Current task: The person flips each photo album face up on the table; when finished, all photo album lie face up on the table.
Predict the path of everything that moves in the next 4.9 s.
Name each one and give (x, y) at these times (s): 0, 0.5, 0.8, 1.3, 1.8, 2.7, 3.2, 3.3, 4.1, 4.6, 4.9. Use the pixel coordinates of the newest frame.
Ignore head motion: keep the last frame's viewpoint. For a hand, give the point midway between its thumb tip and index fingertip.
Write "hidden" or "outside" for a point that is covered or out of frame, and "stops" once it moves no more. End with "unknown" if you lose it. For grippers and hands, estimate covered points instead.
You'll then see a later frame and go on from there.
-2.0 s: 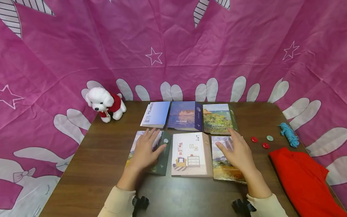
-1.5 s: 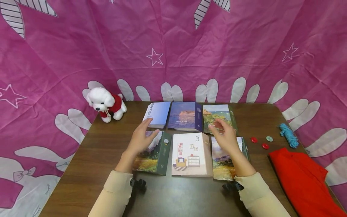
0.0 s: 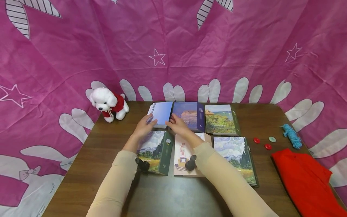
left hand: (153, 117) (156, 116) (158, 116) (159, 110) (153, 109) (148, 116) (163, 111) (168, 113) (188, 124) (185, 121) (188, 120)
right hand: (167, 117) (169, 113) (171, 113) (169, 109) (164, 116) (163, 120) (177, 114) (183, 113) (199, 115) (201, 115) (205, 112)

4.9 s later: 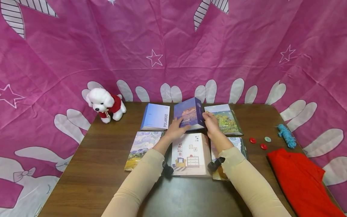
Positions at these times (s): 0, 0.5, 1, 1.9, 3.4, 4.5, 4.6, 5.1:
left hand: (185, 120) (192, 116) (190, 112) (178, 112) (181, 114) (208, 120) (211, 121) (216, 121)
right hand: (202, 113) (205, 108) (198, 107) (196, 116) (214, 108) (238, 113) (239, 114) (240, 117)

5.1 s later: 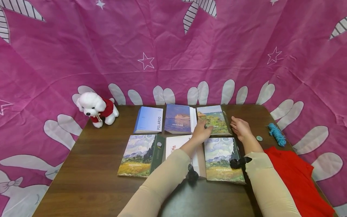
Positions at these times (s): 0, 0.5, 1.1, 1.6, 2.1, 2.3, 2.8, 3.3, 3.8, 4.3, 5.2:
green coastal landscape photo album: (214, 121) (217, 116) (213, 115) (206, 115) (214, 120) stops
wheat field photo album with green spine: (142, 156) (142, 156) (142, 156) (142, 156) (142, 156) (142, 156) (142, 156) (142, 156) (142, 156) (142, 156) (150, 151)
left hand: (208, 122) (212, 121) (206, 114) (198, 110) (206, 117) (204, 118) (191, 121) (159, 137) (141, 144) (134, 149) (141, 150)
right hand: (232, 117) (229, 114) (218, 112) (210, 118) (220, 118) (221, 118) (217, 121) (196, 132) (170, 146) (153, 155) (164, 146)

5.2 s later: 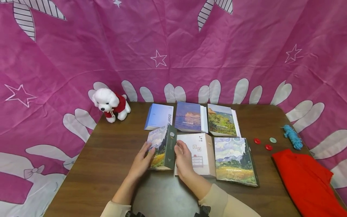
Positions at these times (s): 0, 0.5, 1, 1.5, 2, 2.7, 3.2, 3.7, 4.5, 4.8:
wheat field photo album with green spine: (161, 148) (168, 144) (157, 143) (153, 146) (153, 149) stops
cream photo album with room drawing: (195, 155) (195, 155) (195, 155) (195, 155) (195, 155) (195, 155) (195, 155) (192, 155) (201, 149) (202, 149)
left hand: (151, 146) (160, 142) (149, 140) (138, 140) (138, 141) (153, 135) (173, 141) (180, 148) (196, 143) (196, 142)
right hand: (174, 143) (174, 134) (164, 141) (163, 144) (167, 144) (193, 140) (204, 144) (203, 144) (210, 139) (209, 137)

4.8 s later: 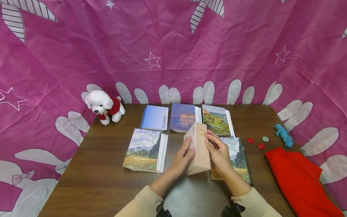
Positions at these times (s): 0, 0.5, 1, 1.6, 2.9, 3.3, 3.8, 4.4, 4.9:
cream photo album with room drawing: (197, 149) (194, 149) (184, 149) (185, 152) (182, 152) stops
wheat field photo album with green spine: (231, 160) (231, 160) (231, 160) (231, 160) (231, 160) (231, 160) (226, 159) (228, 158) (232, 153)
left hand: (191, 142) (187, 142) (175, 140) (172, 142) (192, 138) (208, 146) (216, 157) (220, 157) (223, 151)
right hand: (203, 138) (200, 135) (193, 142) (194, 142) (222, 138) (236, 141) (239, 144) (242, 143) (239, 136)

